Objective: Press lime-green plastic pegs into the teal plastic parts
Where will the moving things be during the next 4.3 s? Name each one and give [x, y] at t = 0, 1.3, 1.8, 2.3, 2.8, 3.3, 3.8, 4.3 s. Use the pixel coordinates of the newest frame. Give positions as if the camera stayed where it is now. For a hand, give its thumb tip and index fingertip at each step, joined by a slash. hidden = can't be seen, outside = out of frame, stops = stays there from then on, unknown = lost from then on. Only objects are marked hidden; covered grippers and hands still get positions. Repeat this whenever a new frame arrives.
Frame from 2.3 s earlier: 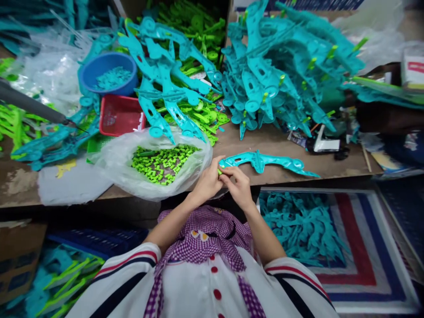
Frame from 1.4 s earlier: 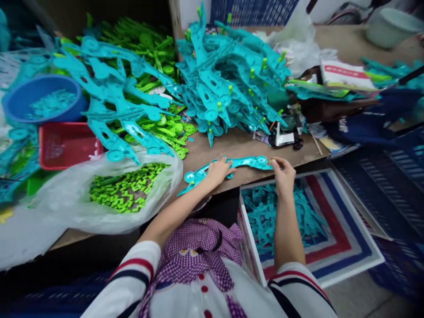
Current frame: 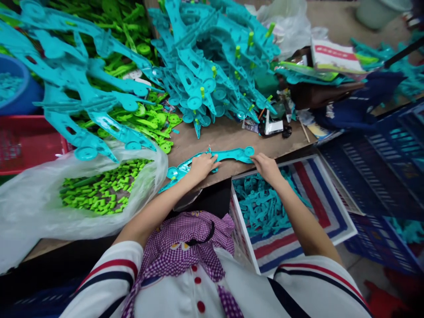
long teal plastic part: [212, 159] [281, 32] outside hidden hidden hidden hidden hidden
long teal plastic part: [87, 99] [87, 99] [87, 99] [87, 99] [33, 87] [95, 112] [227, 152] [240, 163]
handful of lime-green pegs: hidden hidden hidden hidden [138, 246] [152, 241] [173, 181] [177, 164]
right hand: [252, 160]/[248, 159] [304, 124]/[315, 119] [209, 14]/[243, 5] [106, 126]/[117, 106] [74, 145]/[87, 116] [193, 185]/[184, 169] [249, 157]/[241, 150] [259, 167]/[248, 160]

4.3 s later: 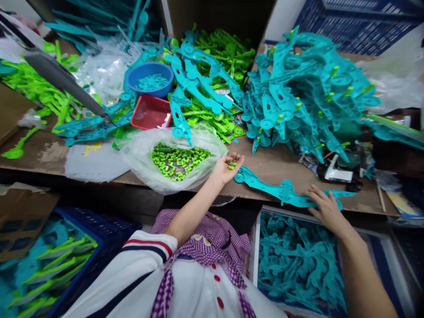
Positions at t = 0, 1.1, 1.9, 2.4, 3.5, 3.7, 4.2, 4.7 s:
long teal plastic part: [285, 191] [267, 187] [263, 185] [264, 184] [268, 186] stops
left hand: [232, 160]/[232, 153] [222, 178]/[224, 171] [228, 186]/[228, 176] [228, 186]/[228, 178] unknown
right hand: [305, 205]/[294, 192] [247, 168]/[247, 169] [230, 173]/[228, 173] [227, 174]/[224, 174] [247, 186]/[244, 183] [281, 188]/[280, 184] [321, 183]/[320, 188] [306, 178]/[307, 183]

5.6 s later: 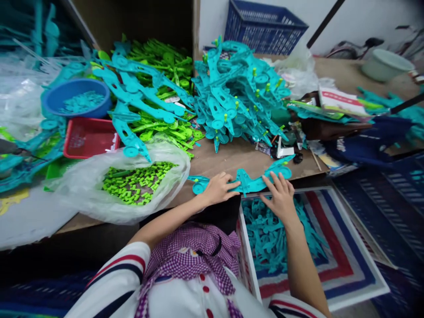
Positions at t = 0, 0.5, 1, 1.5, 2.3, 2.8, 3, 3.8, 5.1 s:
long teal plastic part: [242, 181] [314, 94] [250, 61] hidden hidden hidden hidden hidden hidden
long teal plastic part: [134, 100] [134, 100] [134, 100] [135, 101] [216, 158] [234, 168] [229, 165] hidden [229, 166]
left hand: [240, 191]/[240, 181] [177, 197]/[185, 189] [152, 230]/[155, 222] [140, 231]/[145, 225] [144, 184]/[146, 178] [161, 183]/[160, 181] [150, 171]/[151, 172] unknown
right hand: [264, 188]/[265, 174] [333, 156]/[349, 140] [227, 54]/[238, 60] [149, 119]/[148, 108] [238, 164]/[241, 166] [250, 165]/[250, 164] [210, 175]/[206, 170] [201, 161]/[204, 155] [201, 176]/[202, 176]

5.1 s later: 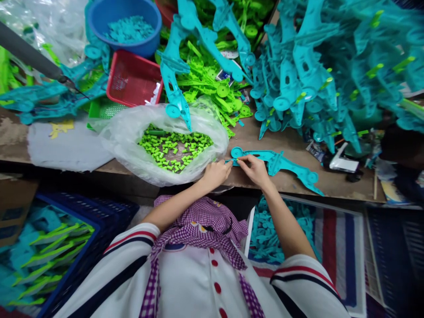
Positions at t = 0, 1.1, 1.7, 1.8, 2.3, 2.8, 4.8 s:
long teal plastic part: [275, 162] [279, 161] [278, 158] [272, 160] [271, 158] [272, 158] outside
left hand: [230, 167]/[232, 162] [219, 145]/[224, 148] [290, 169]/[289, 165] [285, 170]/[283, 167] [281, 169]/[275, 167] [282, 168]/[273, 167] [174, 173]/[182, 171]
right hand: [238, 162]/[237, 162] [214, 179]/[218, 176] [324, 179]/[323, 177] [328, 180]/[327, 178] [321, 183]/[315, 180] [318, 185]/[313, 182] outside

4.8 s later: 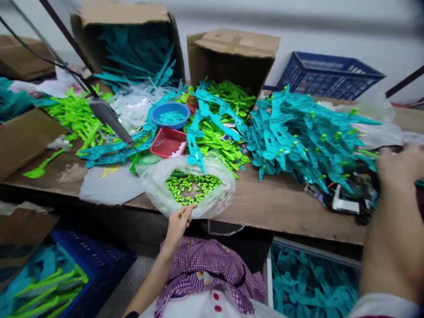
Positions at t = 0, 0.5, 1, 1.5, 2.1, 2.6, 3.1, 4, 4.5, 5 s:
long teal plastic part: [194, 131] [194, 131] [204, 128] [248, 118] [284, 211] [286, 215] [254, 208] [285, 215] [283, 211] [282, 213]
handful of lime-green pegs: hidden [188, 197] [189, 205] [189, 217] [227, 211] [238, 202] [233, 201] hidden hidden hidden
left hand: [191, 205]/[196, 206] [191, 189]/[194, 185] [193, 198]/[192, 192] [195, 207]/[196, 201] [236, 202]/[238, 197] [243, 193]/[241, 180] [236, 193]/[234, 182] [246, 210]/[248, 206] [246, 211]/[248, 213] [246, 213]/[247, 215]
right hand: [386, 142]/[394, 128] [190, 148]/[199, 139] [208, 147]/[205, 148] [238, 191]/[237, 180] [312, 215]/[303, 209] [240, 200]/[238, 196] [243, 193]/[243, 184] [254, 195]/[253, 193] [249, 197]/[246, 196] [250, 199]/[248, 199]

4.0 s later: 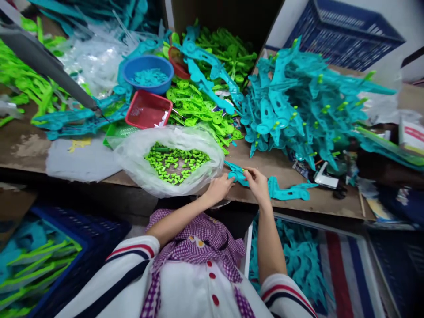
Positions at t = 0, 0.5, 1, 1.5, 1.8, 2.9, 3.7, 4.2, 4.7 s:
long teal plastic part: [272, 187] [270, 184] [269, 186] [252, 187] [267, 191] [268, 186] [271, 185] [267, 185] [267, 186]
left hand: [234, 184]/[237, 180] [234, 184]/[235, 186] [233, 186]/[235, 188] [233, 187]/[232, 189] [231, 184]/[231, 179] [232, 182]/[233, 182] [255, 170]/[262, 172] [262, 187]/[261, 187] [263, 186]/[260, 187]
right hand: [243, 168]/[242, 167] [238, 171]/[235, 170] [238, 173]/[236, 173] [236, 172]/[235, 171] [243, 170]/[242, 168] [235, 174]/[234, 167] [290, 176]/[284, 179] [309, 181]/[308, 184] [307, 180]/[305, 182]

